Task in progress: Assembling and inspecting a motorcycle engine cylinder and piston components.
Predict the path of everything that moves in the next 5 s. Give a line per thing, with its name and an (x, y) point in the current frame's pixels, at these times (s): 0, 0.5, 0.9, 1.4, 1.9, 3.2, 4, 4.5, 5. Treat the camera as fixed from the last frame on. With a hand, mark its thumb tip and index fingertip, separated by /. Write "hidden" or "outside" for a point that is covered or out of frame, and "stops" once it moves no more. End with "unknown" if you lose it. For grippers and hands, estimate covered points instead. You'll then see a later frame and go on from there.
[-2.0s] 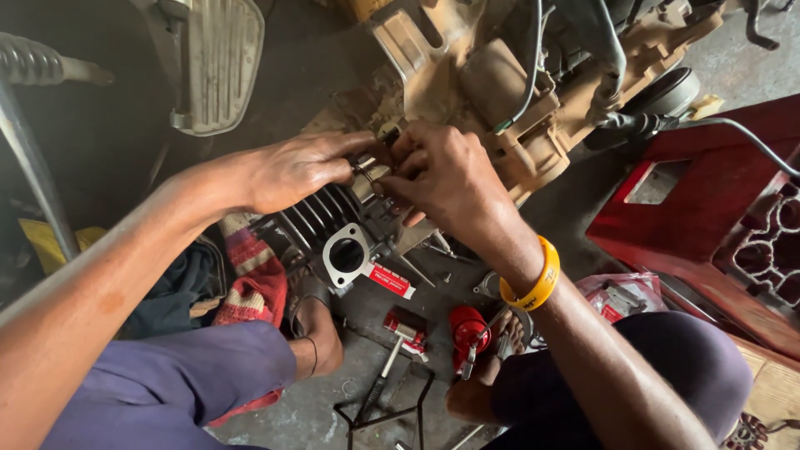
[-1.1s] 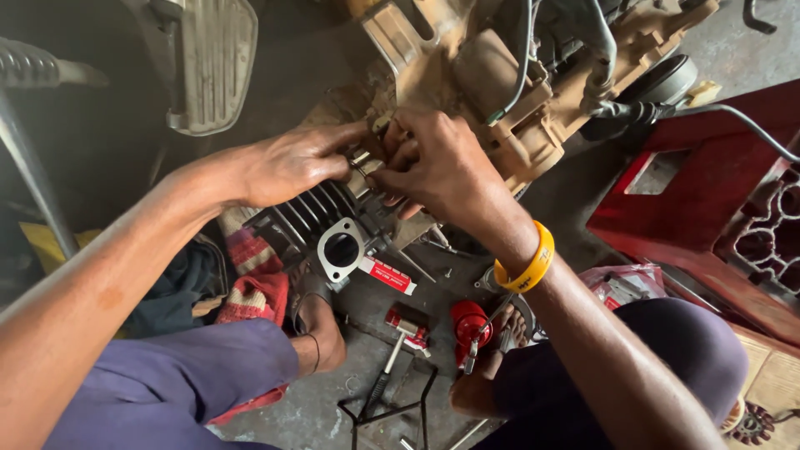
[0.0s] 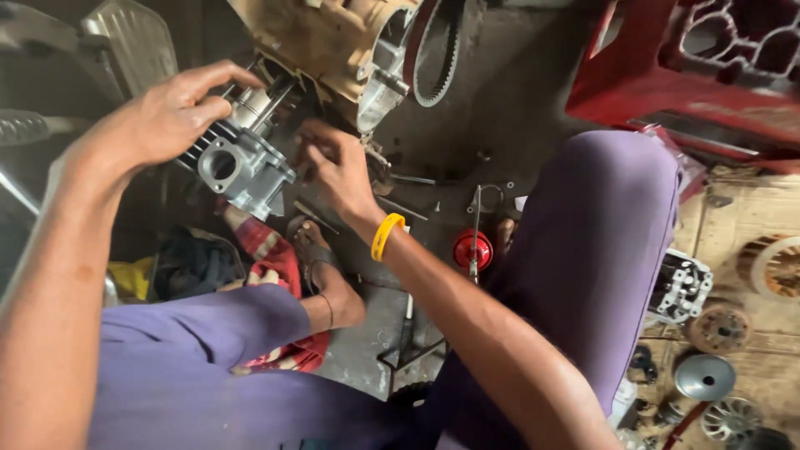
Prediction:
black finned cylinder block: (234, 162) (239, 157) (234, 153) (221, 146) (222, 150) (211, 168) (202, 173) (189, 179) (214, 180)
silver piston: (254, 105) (258, 102) (251, 97) (244, 95) (247, 98) (248, 117) (248, 117) (248, 117) (254, 123)
left hand: (227, 110)/(252, 84) (229, 107)/(255, 81) (223, 104)/(251, 78) (238, 82)/(206, 54) (238, 85)/(218, 69) (198, 175)/(164, 143) (197, 179)/(157, 148) (103, 108)/(121, 69) (199, 94)/(245, 112)
right hand: (303, 148)/(295, 126) (302, 151)/(302, 109) (287, 142)/(290, 100) (282, 121)/(285, 108) (293, 126)/(285, 110) (284, 140)/(293, 129) (290, 146)/(295, 139) (293, 148)/(301, 144) (300, 159)/(304, 141)

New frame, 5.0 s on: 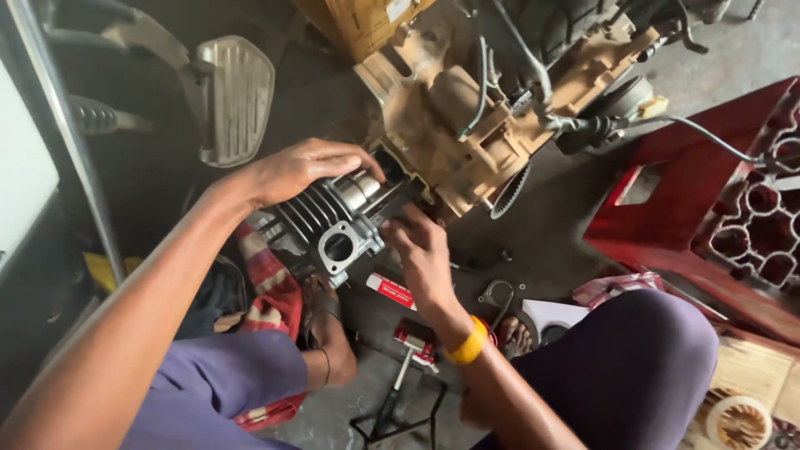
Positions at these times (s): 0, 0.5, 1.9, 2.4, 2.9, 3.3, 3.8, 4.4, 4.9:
black finned cylinder block: (325, 228) (339, 227) (339, 234) (340, 236) (342, 239) (341, 236) (340, 235) (352, 233) (350, 232)
silver piston: (362, 185) (371, 186) (373, 191) (376, 192) (376, 199) (376, 197) (375, 198) (384, 192) (384, 190)
left hand: (358, 163)/(375, 182) (358, 154)/(378, 143) (368, 170)/(388, 159) (372, 185)/(383, 182) (383, 193)/(383, 184) (385, 191)/(383, 182) (387, 190)/(380, 180) (364, 153)/(380, 153) (373, 210)/(348, 169)
right hand: (392, 227)/(397, 212) (372, 175)/(376, 173) (373, 181)/(382, 185) (376, 254)/(377, 243) (349, 248)/(345, 238) (349, 244)/(350, 234) (350, 241)/(354, 234) (400, 182)/(398, 173) (382, 179)/(383, 167)

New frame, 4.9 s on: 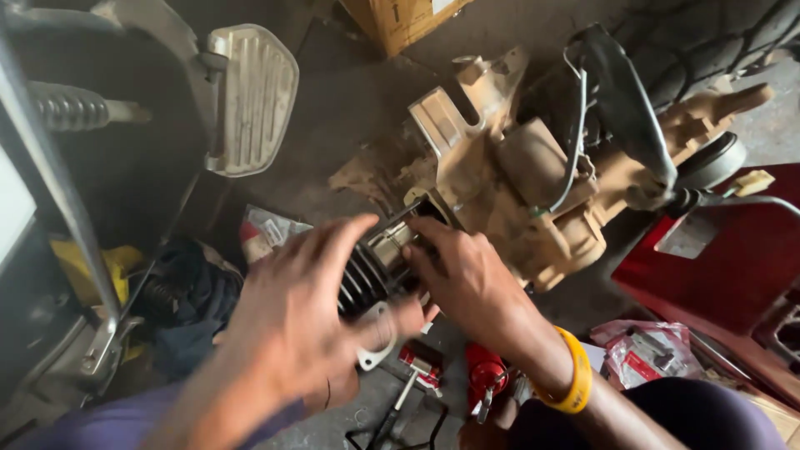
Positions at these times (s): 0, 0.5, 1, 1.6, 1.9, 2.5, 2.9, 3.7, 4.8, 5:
left hand: (399, 298)/(365, 227) (383, 371)/(361, 231) (387, 375)/(364, 229) (402, 350)/(293, 252) (394, 323)/(320, 264) (395, 325)/(316, 262) (396, 324)/(317, 262) (397, 327)/(320, 270) stops
right hand: (407, 248)/(406, 226) (403, 246)/(408, 241) (408, 245)/(413, 248) (434, 246)/(408, 218) (440, 245)/(410, 237) (421, 251)/(427, 237) (421, 252)/(425, 242) (422, 250)/(419, 257) (415, 254)/(428, 262) (415, 256)/(428, 265)

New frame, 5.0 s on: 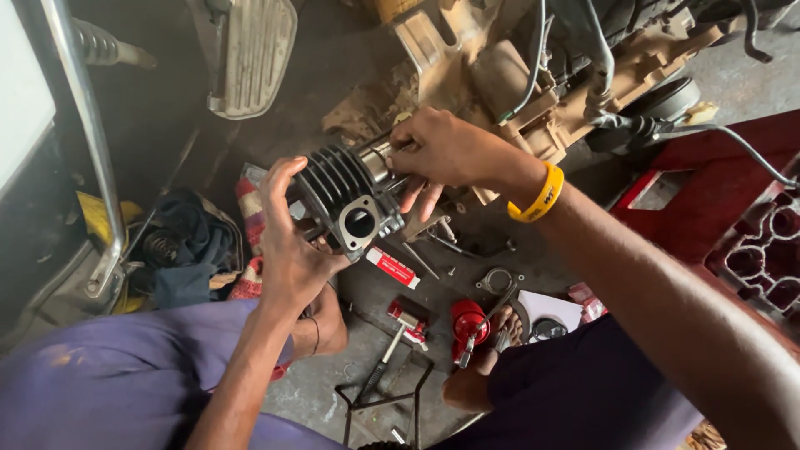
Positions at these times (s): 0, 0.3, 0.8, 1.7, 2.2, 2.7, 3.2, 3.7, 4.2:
left hand: (366, 238)/(298, 162) (366, 239)/(298, 161) (365, 239)/(299, 160) (365, 238)/(300, 165) (366, 240)/(300, 165) (366, 243)/(302, 166) (370, 240)/(304, 165) (359, 259)/(267, 137) (362, 127)/(382, 126)
right hand: (388, 163)/(402, 176) (388, 160)/(404, 178) (391, 159)/(398, 175) (386, 163)/(403, 177) (388, 164)/(403, 179) (386, 165)/(401, 180) (387, 162)/(395, 174) (393, 155)/(398, 165) (415, 159)/(401, 126)

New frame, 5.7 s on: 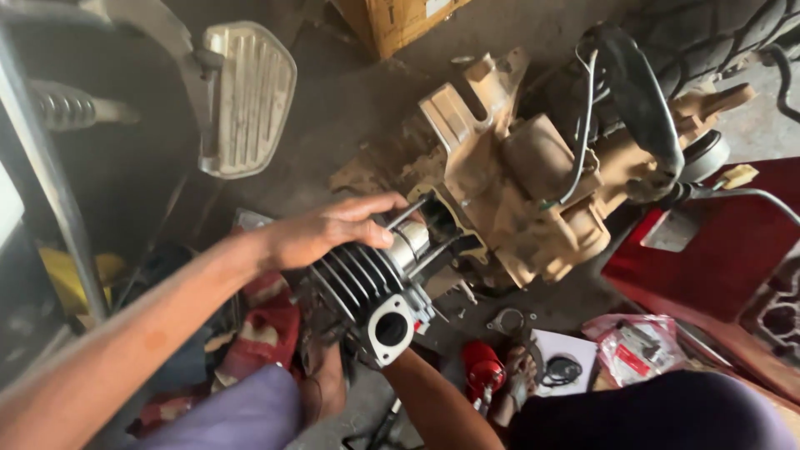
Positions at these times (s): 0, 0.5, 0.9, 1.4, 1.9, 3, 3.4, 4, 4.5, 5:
black finned cylinder block: (369, 297) (371, 305) (375, 299) (380, 294) (386, 293) (384, 294) (384, 293) (374, 295) (377, 293) (377, 299)
silver piston: (410, 238) (414, 257) (418, 256) (424, 242) (430, 239) (428, 240) (428, 240) (418, 240) (423, 242) (423, 247)
small flat screwdriver: hidden hidden (533, 252) (515, 238) (518, 235) (516, 237) (512, 236) (509, 241) (578, 279) (501, 287)
left hand: (383, 235)/(401, 206) (387, 261)/(396, 216) (394, 250)/(405, 220) (404, 236)/(416, 210) (415, 234)/(431, 214) (413, 234)/(424, 211) (415, 235)/(430, 215) (405, 238)/(418, 221) (414, 243)/(422, 225) (414, 245)/(420, 236)
right hand: (310, 320)/(308, 304) (409, 440)/(406, 418) (522, 272)/(549, 228) (505, 245)/(525, 224) (509, 240)/(527, 220) (508, 243)/(525, 223) (503, 241)/(522, 223) (497, 247)/(515, 227) (551, 280)/(578, 263) (489, 294)/(472, 281)

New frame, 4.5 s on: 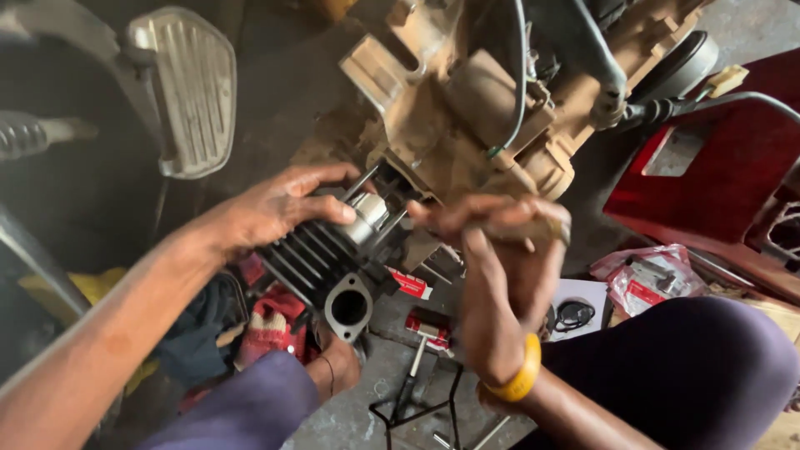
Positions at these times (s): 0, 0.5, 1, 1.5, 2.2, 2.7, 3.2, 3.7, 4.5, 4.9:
black finned cylinder block: (325, 270) (325, 277) (325, 254) (303, 264) (307, 270) (306, 268) (321, 284) (333, 289) stops
silver piston: (368, 212) (369, 218) (369, 197) (351, 207) (351, 210) (351, 208) (364, 218) stops
small flat screwdriver: (500, 225) (449, 247) (457, 281) (435, 257) hidden hidden (442, 317) (380, 212) (367, 208) (370, 212)
left hand: (349, 215)/(370, 195) (351, 217)/(371, 207) (350, 194)/(370, 179) (328, 206)/(350, 190) (329, 211)/(356, 199) (327, 208)/(356, 198) (334, 217)/(347, 181) (339, 218)/(359, 184) stops
right hand: (471, 231)/(498, 207) (433, 256)/(419, 245) (474, 289)/(466, 278) (433, 287)/(433, 262) (341, 306)/(334, 291) (344, 304)/(368, 289) (442, 358)/(439, 310) (392, 217)/(381, 201) (386, 256)/(376, 202) (395, 244)/(375, 200)

